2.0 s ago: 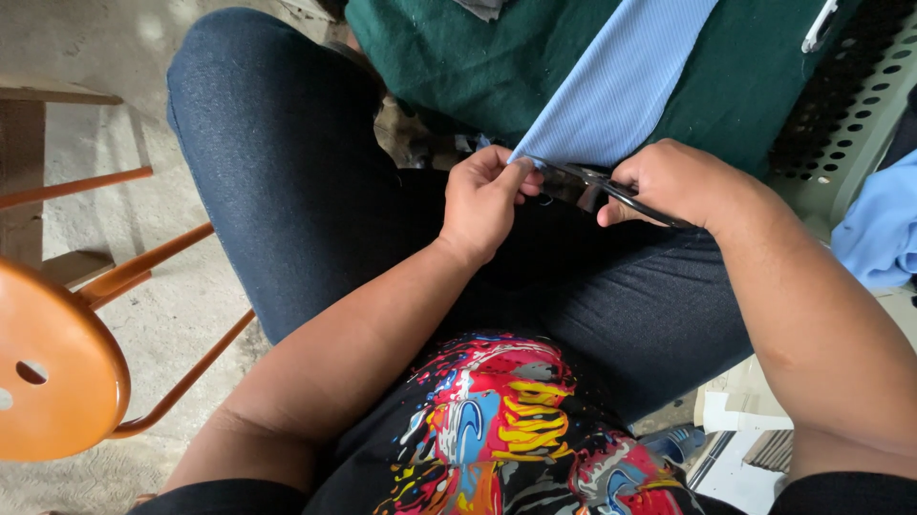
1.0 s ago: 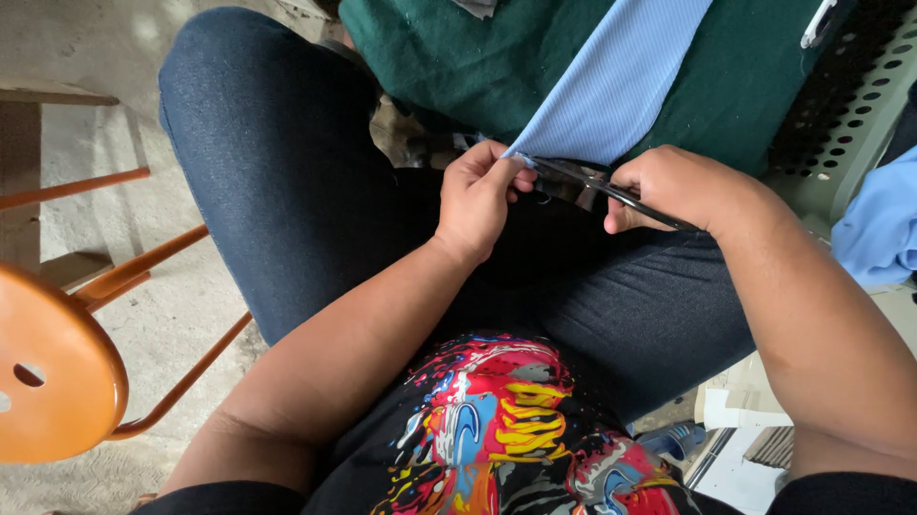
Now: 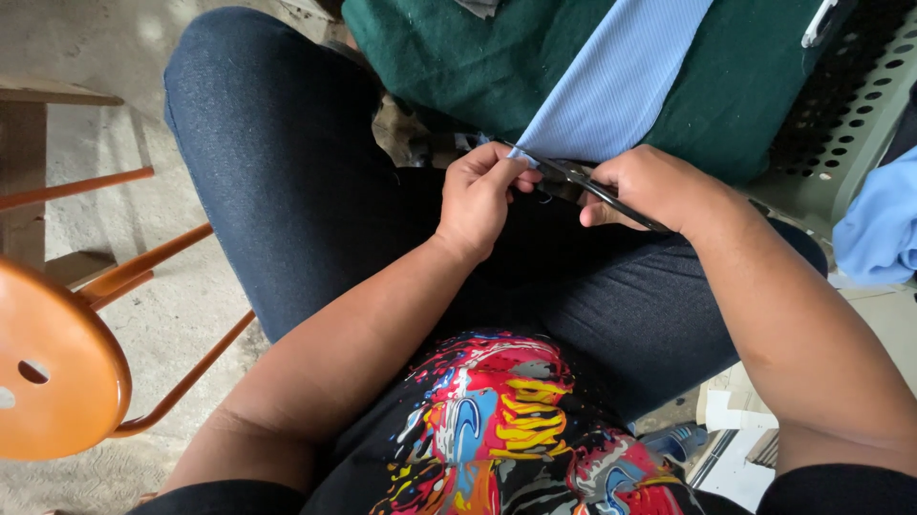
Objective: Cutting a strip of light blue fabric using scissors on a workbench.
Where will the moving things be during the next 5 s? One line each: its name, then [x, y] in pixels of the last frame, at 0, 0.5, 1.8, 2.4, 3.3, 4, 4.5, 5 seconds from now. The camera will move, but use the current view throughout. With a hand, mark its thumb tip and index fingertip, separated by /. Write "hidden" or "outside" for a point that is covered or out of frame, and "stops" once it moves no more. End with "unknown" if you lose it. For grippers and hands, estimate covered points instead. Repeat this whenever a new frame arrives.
light blue fabric strip: [620, 72] [620, 70] [626, 66] [627, 61] [671, 13] outside [701, 31] [599, 198]
black-handled scissors: [577, 179] [579, 178] [678, 130] [673, 143] [764, 104] [669, 82] [717, 121] [774, 215]
left hand: [523, 160]/[532, 168] [522, 160]/[530, 169] [537, 126]/[524, 141] [531, 125]/[536, 104] [588, 68]/[583, 80] [577, 82]/[586, 74] [641, 141]/[652, 135] [582, 177]/[590, 179]
right hand: [563, 226]/[601, 213] [560, 224]/[605, 215] [613, 148]/[628, 162] [604, 153]/[621, 164] [659, 119]/[690, 106] [622, 119]/[661, 94] [633, 162]/[698, 138] [645, 219]/[690, 208]

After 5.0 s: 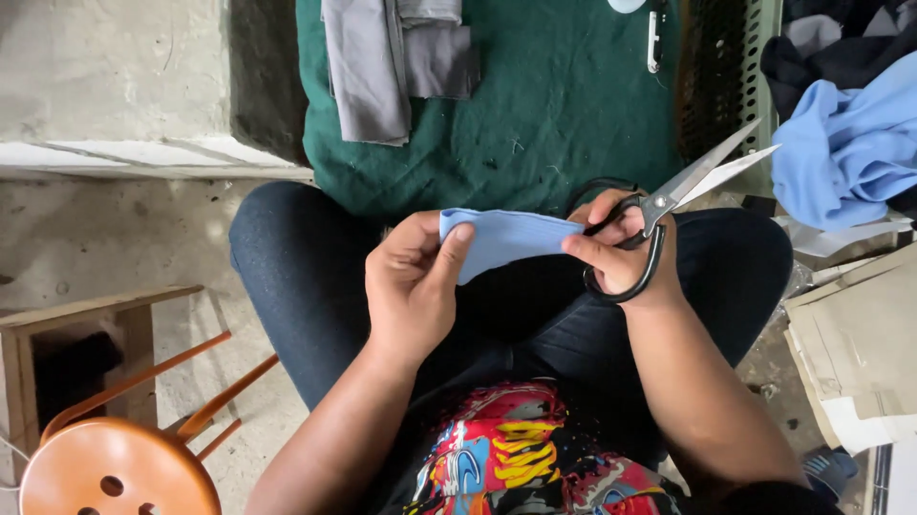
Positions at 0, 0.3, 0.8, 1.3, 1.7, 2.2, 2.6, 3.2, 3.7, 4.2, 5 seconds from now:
light blue fabric strip: [504, 237] [498, 233] [496, 219] [496, 216] [494, 227] [487, 221] [491, 233] [506, 248] [494, 246] [487, 227] [481, 240]
black-handled scissors: [659, 205] [652, 205] [649, 202] [623, 185] [605, 175] [596, 184] [582, 197] [629, 138] [603, 176] [577, 195] [595, 211]
left hand: [463, 227]/[470, 226] [458, 217]/[466, 215] [450, 209]/[456, 214] [455, 201]/[458, 209] [462, 200]/[469, 217] [465, 207]/[475, 205] [473, 221]/[490, 229] [462, 257]/[499, 233] [477, 230]/[485, 239] [465, 215]/[477, 223] [458, 247]/[451, 201]
right hand: [563, 241]/[598, 222] [557, 229]/[588, 210] [559, 221]/[579, 194] [548, 212]/[567, 192] [531, 210]/[548, 190] [524, 223]/[541, 196] [514, 235]/[532, 204] [544, 194]/[560, 165] [525, 225]/[542, 194] [513, 244]/[531, 210] [510, 252]/[534, 198]

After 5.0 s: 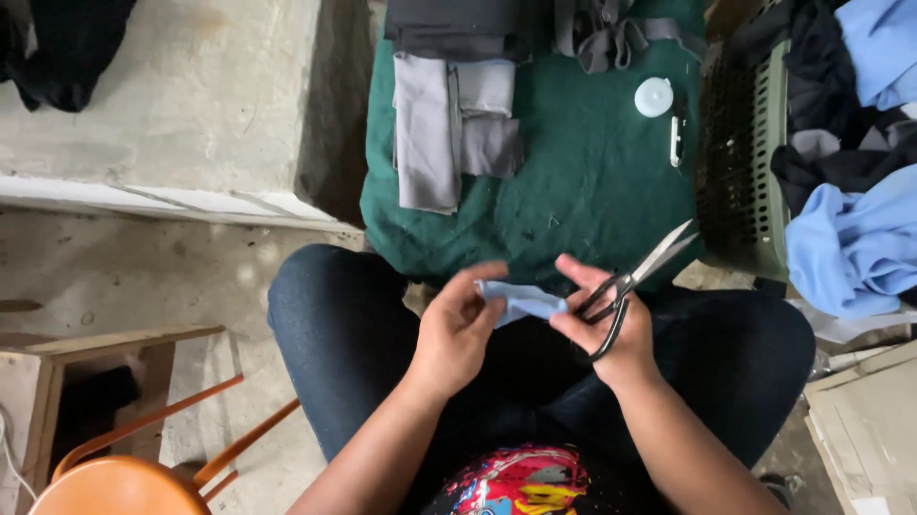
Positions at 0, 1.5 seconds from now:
light blue fabric strip: [521, 300] [438, 107]
black-handled scissors: [629, 282] [504, 4]
left hand: [502, 305]/[498, 263] [417, 85]/[413, 46]
right hand: [547, 314]/[571, 266] [474, 35]/[482, 37]

